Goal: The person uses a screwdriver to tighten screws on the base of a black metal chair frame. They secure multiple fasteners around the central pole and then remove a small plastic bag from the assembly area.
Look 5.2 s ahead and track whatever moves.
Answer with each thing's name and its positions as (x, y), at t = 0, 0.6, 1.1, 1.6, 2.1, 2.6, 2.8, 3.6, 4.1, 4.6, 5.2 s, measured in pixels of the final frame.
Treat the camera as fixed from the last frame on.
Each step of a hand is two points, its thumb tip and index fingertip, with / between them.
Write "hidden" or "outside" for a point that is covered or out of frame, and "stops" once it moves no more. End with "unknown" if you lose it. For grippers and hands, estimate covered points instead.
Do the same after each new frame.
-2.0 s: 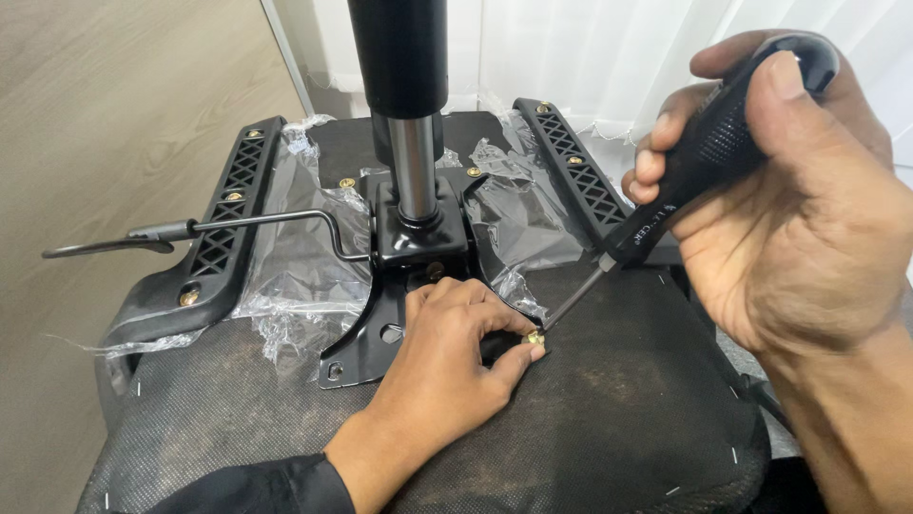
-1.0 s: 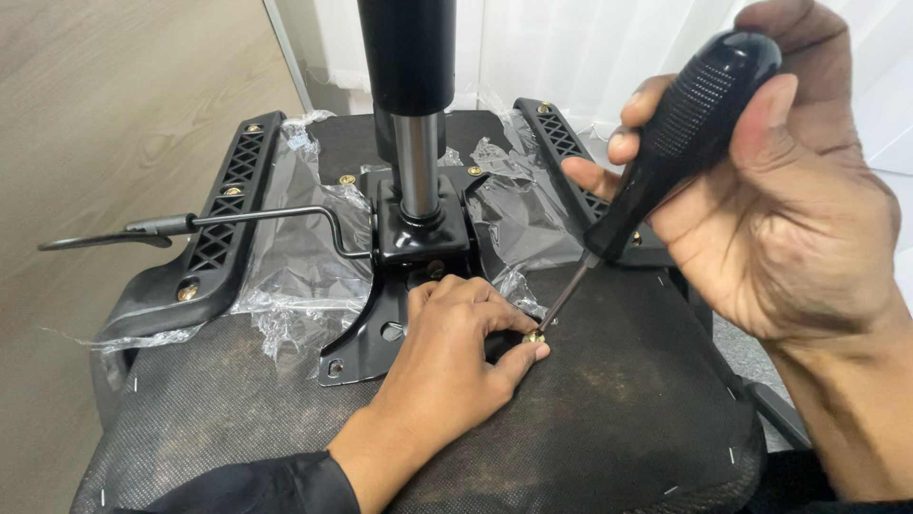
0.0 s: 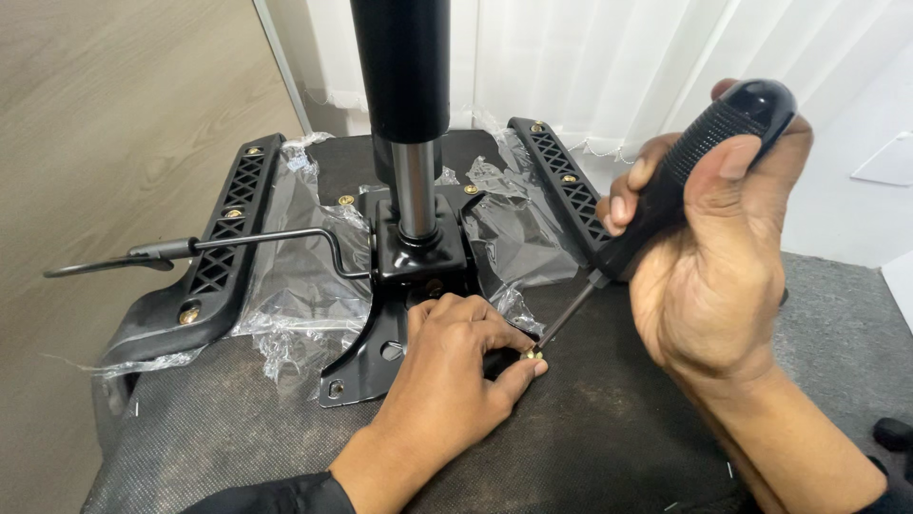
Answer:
black-handled screwdriver: (656, 217) (627, 206) (603, 205) (596, 202) (590, 204) (585, 202) (578, 204) (576, 204) (570, 207) stops
right hand: (742, 137)/(711, 118) (729, 115)/(669, 70) (680, 125)/(646, 67) (676, 87)/(638, 52) (655, 100)/(609, 72) (659, 117)/(621, 48) (625, 105)/(599, 44) (632, 105)/(598, 29) (633, 119)/(601, 54) (638, 98)/(601, 26) (633, 99)/(580, 49)

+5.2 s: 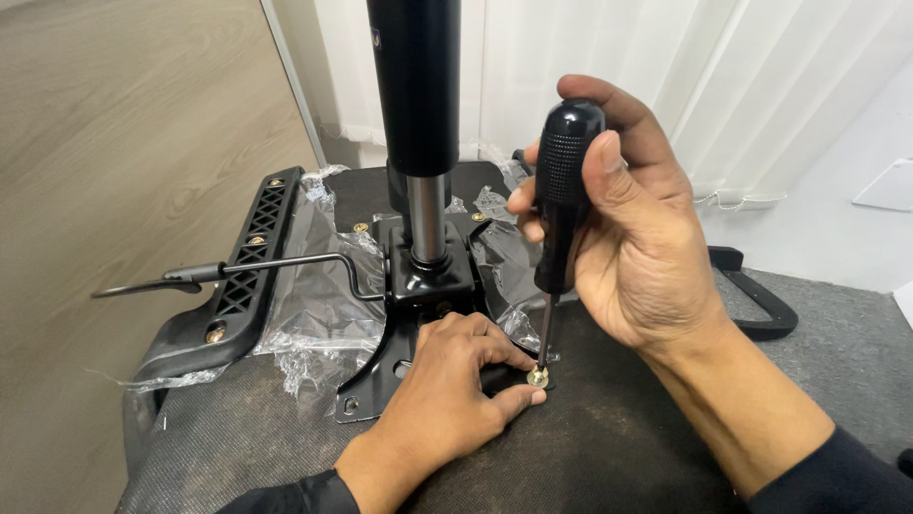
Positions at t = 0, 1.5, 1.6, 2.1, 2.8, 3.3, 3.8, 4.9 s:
right hand: (613, 140)/(569, 97) (586, 141)/(561, 95) (598, 137)/(560, 96) (621, 144)/(581, 104) (614, 147)/(587, 106) (639, 116)/(572, 91) (623, 127)/(561, 98) (637, 120)/(570, 115)

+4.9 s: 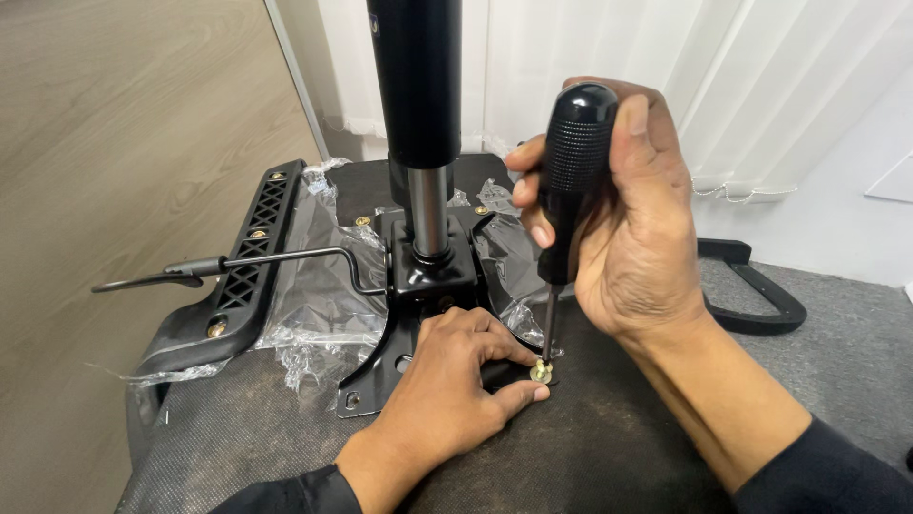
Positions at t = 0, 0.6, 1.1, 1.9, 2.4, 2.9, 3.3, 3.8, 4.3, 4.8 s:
black-handled screwdriver: (565, 223) (571, 221) (568, 222) (573, 222) (571, 220) (571, 221) (570, 217) (578, 214) (610, 214) (627, 219)
right hand: (643, 107)/(574, 103) (663, 90)/(571, 79) (637, 101)/(549, 84) (647, 92)/(560, 96) (597, 131)/(574, 69) (647, 109)/(598, 82) (639, 114)/(594, 69) (645, 115)/(614, 65) (708, 109)/(663, 80) (735, 112)/(684, 86)

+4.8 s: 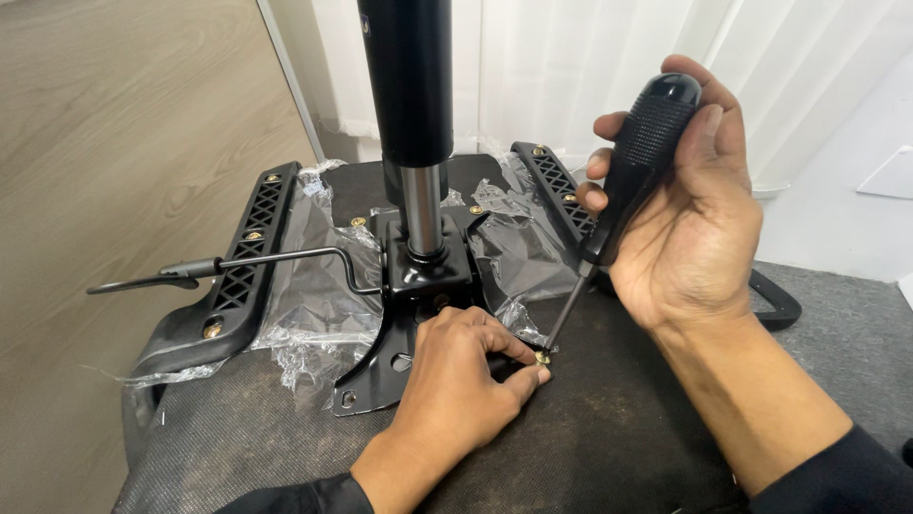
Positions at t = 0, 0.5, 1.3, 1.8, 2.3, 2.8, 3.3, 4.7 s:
black-handled screwdriver: (618, 213) (643, 219) (670, 231) (646, 272) (639, 282) (637, 283) (637, 285) (613, 299)
left hand: (542, 378)/(528, 361) (541, 369)/(530, 366) (540, 369)/(527, 366) (540, 369)/(529, 340) (548, 381)/(541, 358) (548, 372)/(547, 359) (547, 362)/(540, 348) (537, 370)/(535, 359)
right hand: (721, 105)/(671, 79) (762, 111)/(718, 77) (786, 163)/(752, 137) (726, 195)/(695, 184) (714, 208)/(692, 198) (707, 209)/(687, 198) (711, 213)/(681, 202) (676, 214)/(643, 224)

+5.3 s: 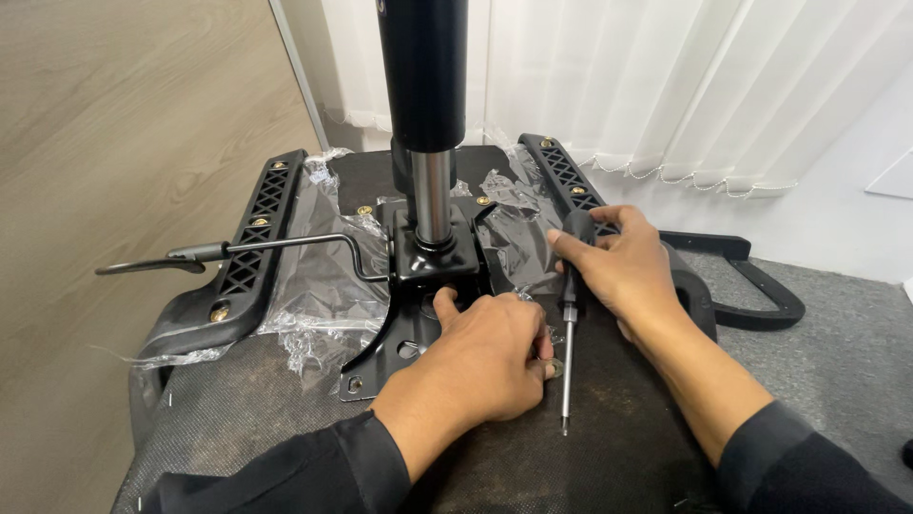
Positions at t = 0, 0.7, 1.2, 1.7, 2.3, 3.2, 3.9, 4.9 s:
black-handled screwdriver: (571, 300) (562, 315) (562, 315) (562, 315) (562, 315) (562, 315) (565, 311) (569, 258)
brass screw with washer: (553, 367) (521, 289) (522, 270) (505, 271) (499, 269) (460, 317) hidden hidden
left hand: (542, 376)/(531, 368) (522, 291)/(501, 291) (507, 283)/(497, 270) (488, 253)/(497, 256) (482, 259)/(489, 268) (452, 318)/(444, 304) (437, 304)/(419, 305) (463, 283)/(445, 299)
right hand: (553, 240)/(587, 221) (555, 236)/(566, 241) (537, 262)/(525, 269) (520, 273)/(513, 267) (515, 273)/(505, 252) (480, 341)/(471, 310) (550, 263)/(572, 240) (580, 212)/(581, 205)

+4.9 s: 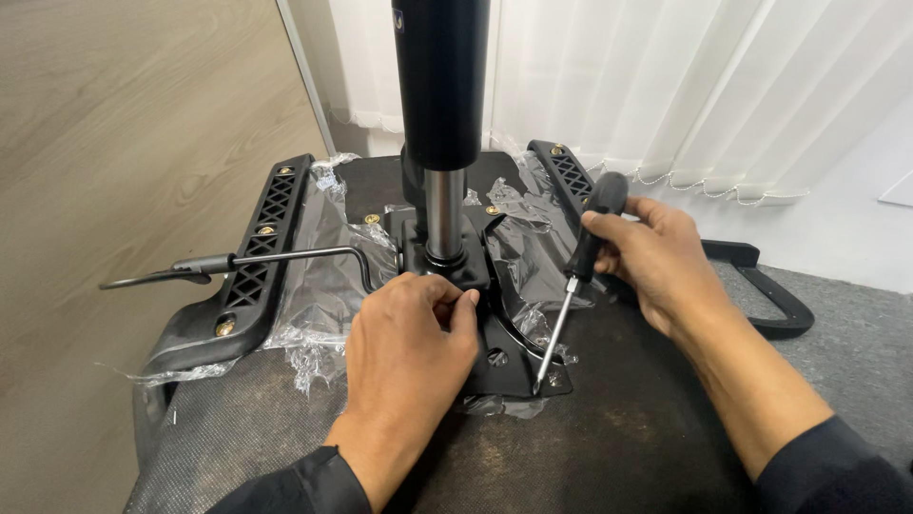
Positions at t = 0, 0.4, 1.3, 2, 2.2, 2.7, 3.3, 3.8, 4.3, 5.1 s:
black-handled screwdriver: (579, 268) (602, 190) (589, 164) (538, 125) (526, 118) (518, 112) (509, 113) (507, 111) (497, 108) (501, 106)
left hand: (472, 295)/(454, 311) (474, 283)/(459, 296) (500, 239)/(497, 234) (522, 244)/(523, 222) (535, 273)/(535, 258) (536, 301)/(527, 283) (537, 305)/(527, 298) (533, 302)/(537, 291) (534, 302)/(530, 294) (533, 301)/(528, 298)
right hand: (590, 221)/(590, 213) (633, 148)/(653, 138) (620, 125)/(644, 119) (546, 113)/(594, 66) (528, 103)/(573, 48) (520, 94)/(559, 37) (511, 94)/(542, 40) (512, 96)/(531, 43) (494, 83)/(520, 42) (499, 58)/(511, 47)

